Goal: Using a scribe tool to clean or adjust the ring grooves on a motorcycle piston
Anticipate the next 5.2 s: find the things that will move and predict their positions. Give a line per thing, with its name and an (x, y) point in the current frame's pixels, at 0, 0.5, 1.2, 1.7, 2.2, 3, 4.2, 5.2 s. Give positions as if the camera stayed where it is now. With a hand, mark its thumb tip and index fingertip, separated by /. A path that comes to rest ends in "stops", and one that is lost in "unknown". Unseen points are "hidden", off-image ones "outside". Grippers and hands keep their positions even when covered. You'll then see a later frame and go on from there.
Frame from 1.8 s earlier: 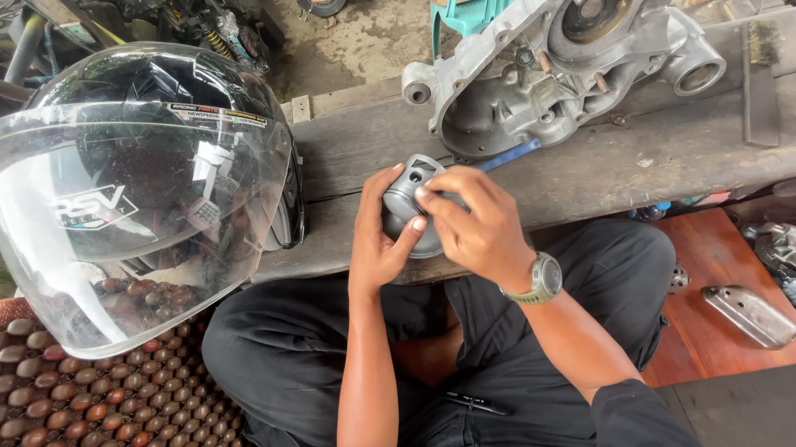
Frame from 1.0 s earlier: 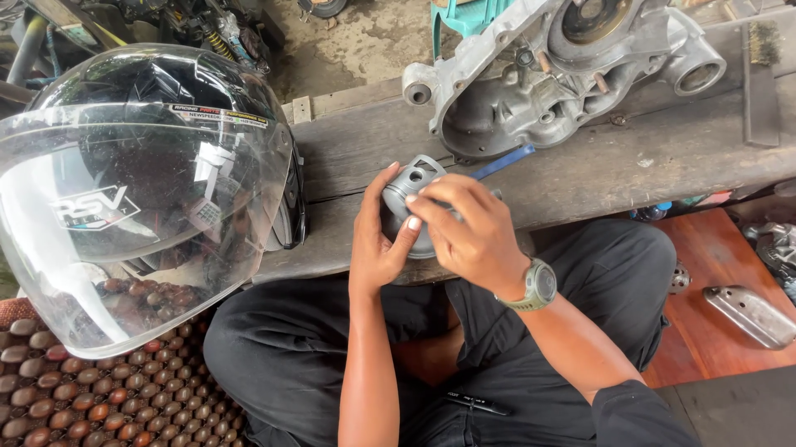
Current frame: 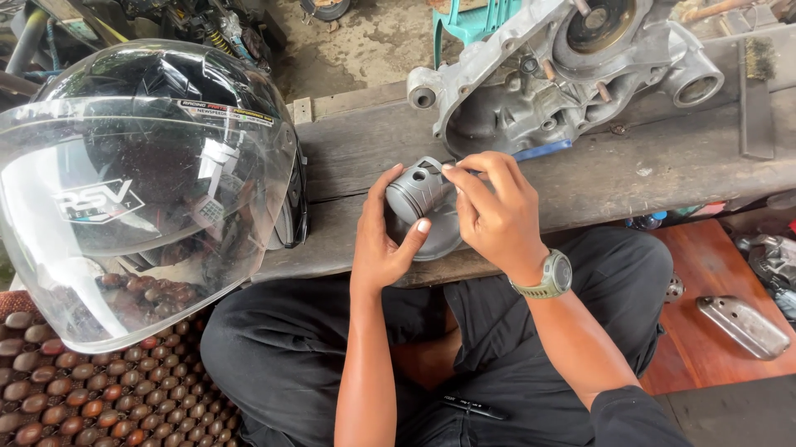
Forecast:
thin blue blade tool: (525, 154) (519, 159) (511, 159) (522, 157) (509, 173) (510, 181) (500, 186) (511, 186)
left hand: (428, 222)/(399, 169) (430, 222)/(400, 171) (427, 223)/(399, 172) (425, 222)/(401, 172) (404, 209)/(401, 172) (406, 208)/(401, 170) (421, 217)/(399, 168) (415, 223)/(401, 176)
right hand: (464, 175)/(444, 172) (455, 184)/(435, 179) (453, 184)/(432, 181) (463, 173)/(443, 171) (451, 188)/(434, 185) (447, 190)/(434, 187) (434, 200)/(426, 200) (449, 195)/(432, 192)

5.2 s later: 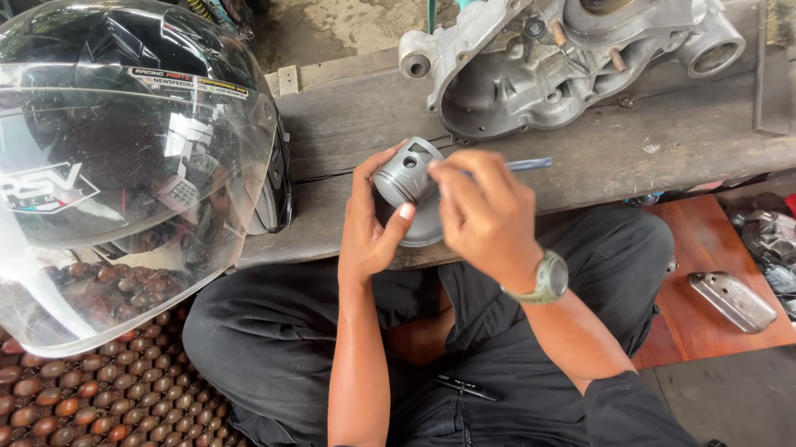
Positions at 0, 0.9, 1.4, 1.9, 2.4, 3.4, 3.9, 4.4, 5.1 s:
thin blue blade tool: (516, 165) (524, 149) (529, 140) (508, 150) (482, 170) (530, 143) (539, 134) (545, 132) (500, 156)
right hand: (449, 176)/(431, 171) (447, 168)/(439, 161) (462, 157)/(444, 148) (434, 177)/(421, 178) (413, 213)/(397, 218) (455, 178)/(446, 182) (471, 161)/(456, 158) (477, 154)/(460, 149) (438, 202)/(425, 204)

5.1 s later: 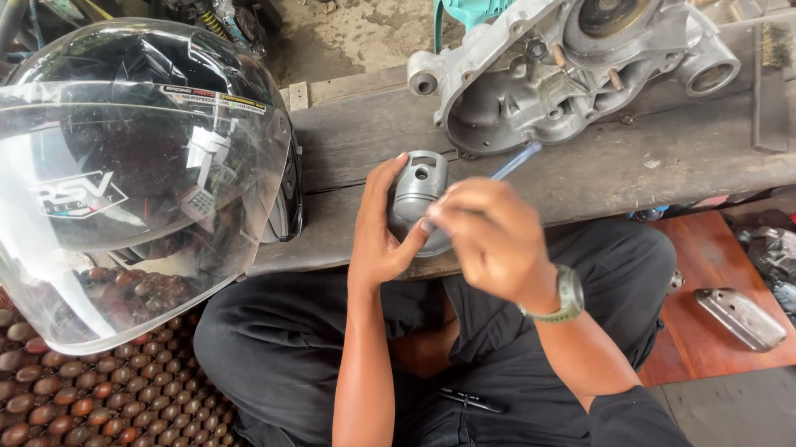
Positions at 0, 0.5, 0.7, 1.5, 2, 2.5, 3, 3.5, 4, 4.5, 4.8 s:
silver metal piston: (419, 187) (420, 188) (422, 186) (423, 187) (416, 185) (417, 179) (419, 179) (395, 176) (390, 174) (387, 182) (398, 180)
thin blue blade tool: (506, 170) (518, 156) (522, 159) (527, 154) (493, 164) (491, 159) (513, 138) (528, 142) (540, 139) (551, 139) (557, 138)
left hand: (431, 218)/(406, 158) (435, 219)/(406, 158) (437, 218)/(409, 156) (431, 219)/(411, 156) (428, 217)/(399, 152) (443, 218)/(393, 147) (448, 219)/(388, 149) (424, 197)/(363, 155) (420, 198)/(359, 147) (413, 211)/(356, 178) (412, 209)/(353, 167)
right hand: (446, 213)/(433, 215) (456, 189)/(443, 188) (459, 181)/(443, 176) (466, 172)/(449, 165) (440, 200)/(424, 198) (439, 194)/(424, 186) (487, 161)/(477, 152) (500, 155)/(488, 147) (482, 161)/(470, 153) (492, 155)/(482, 149) (497, 152)/(486, 147)

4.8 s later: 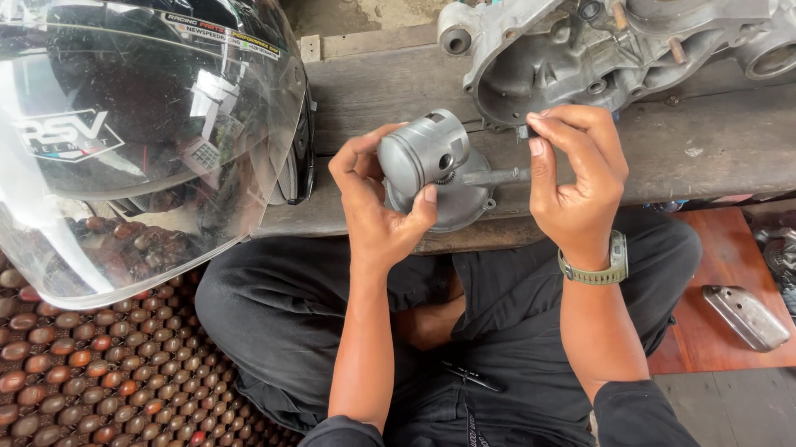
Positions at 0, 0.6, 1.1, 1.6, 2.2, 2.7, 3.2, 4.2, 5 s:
silver metal piston: (424, 151) (443, 156) (431, 159) stops
thin blue blade tool: (611, 117) (585, 122) (529, 135) (543, 117) (556, 110) (489, 118) (497, 102) (518, 118) (514, 111)
left hand: (436, 184)/(376, 133) (468, 179)/(422, 117) (467, 181)/(415, 119) (461, 182)/(415, 111) (462, 185)/(422, 120) (457, 186)/(424, 124) (454, 187)/(420, 124) (456, 191)/(426, 125) (460, 191)/(427, 126)
right hand: (538, 128)/(528, 121) (514, 141)/(496, 128) (459, 168)/(441, 166) (481, 144)/(464, 135) (487, 131)/(474, 119) (424, 176)/(413, 168) (432, 158)/(429, 128) (430, 189)/(433, 155) (451, 164)/(446, 148)

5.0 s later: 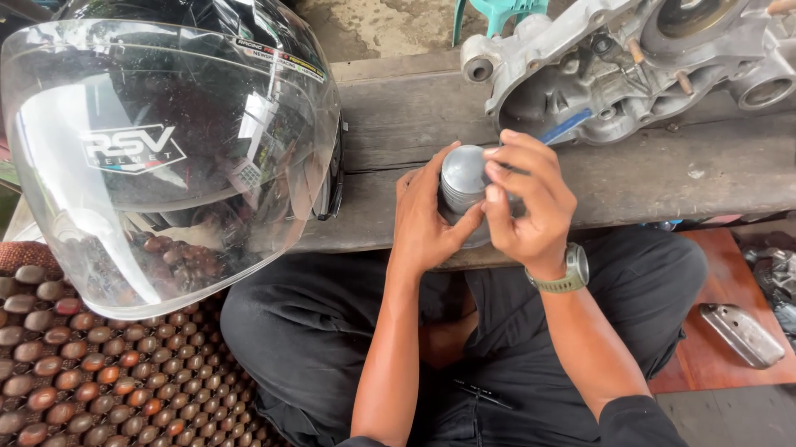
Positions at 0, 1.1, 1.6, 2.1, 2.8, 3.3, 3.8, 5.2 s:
thin blue blade tool: (553, 133) (544, 143) (558, 132) (543, 140) (546, 139) (556, 130) (551, 141) (568, 150)
right hand: (492, 181)/(484, 166) (453, 205)/(464, 186) (481, 183)/(492, 162) (458, 207)/(470, 184) (464, 198)/(475, 179) (482, 179)/(492, 161) (473, 202)/(490, 193) (503, 172)/(491, 170)

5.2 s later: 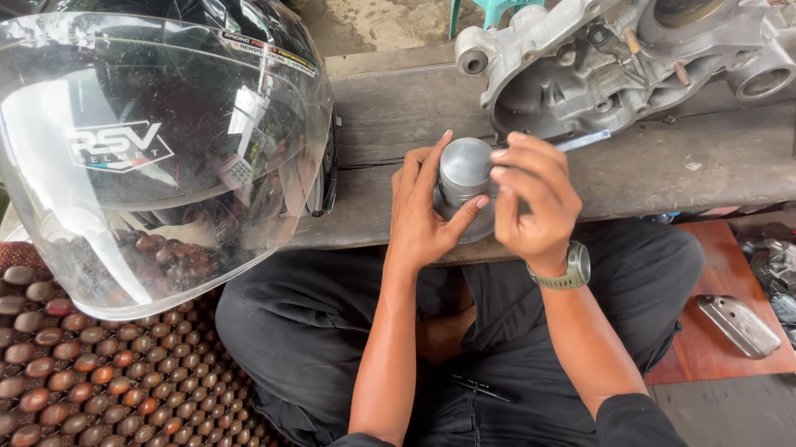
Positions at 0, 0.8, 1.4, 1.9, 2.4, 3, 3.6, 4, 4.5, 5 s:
thin blue blade tool: (568, 145) (577, 161) (584, 148) (573, 162) (588, 151) (593, 154) (604, 153) (595, 165) (606, 157) (606, 154)
right hand: (502, 168)/(490, 166) (506, 177)/(495, 177) (521, 165)/(507, 162) (496, 184)/(481, 187) (524, 165)/(509, 166) (518, 166)/(504, 164) (519, 163)/(510, 165) (509, 183)/(495, 188) (521, 172)/(510, 168) (521, 166)/(506, 166)

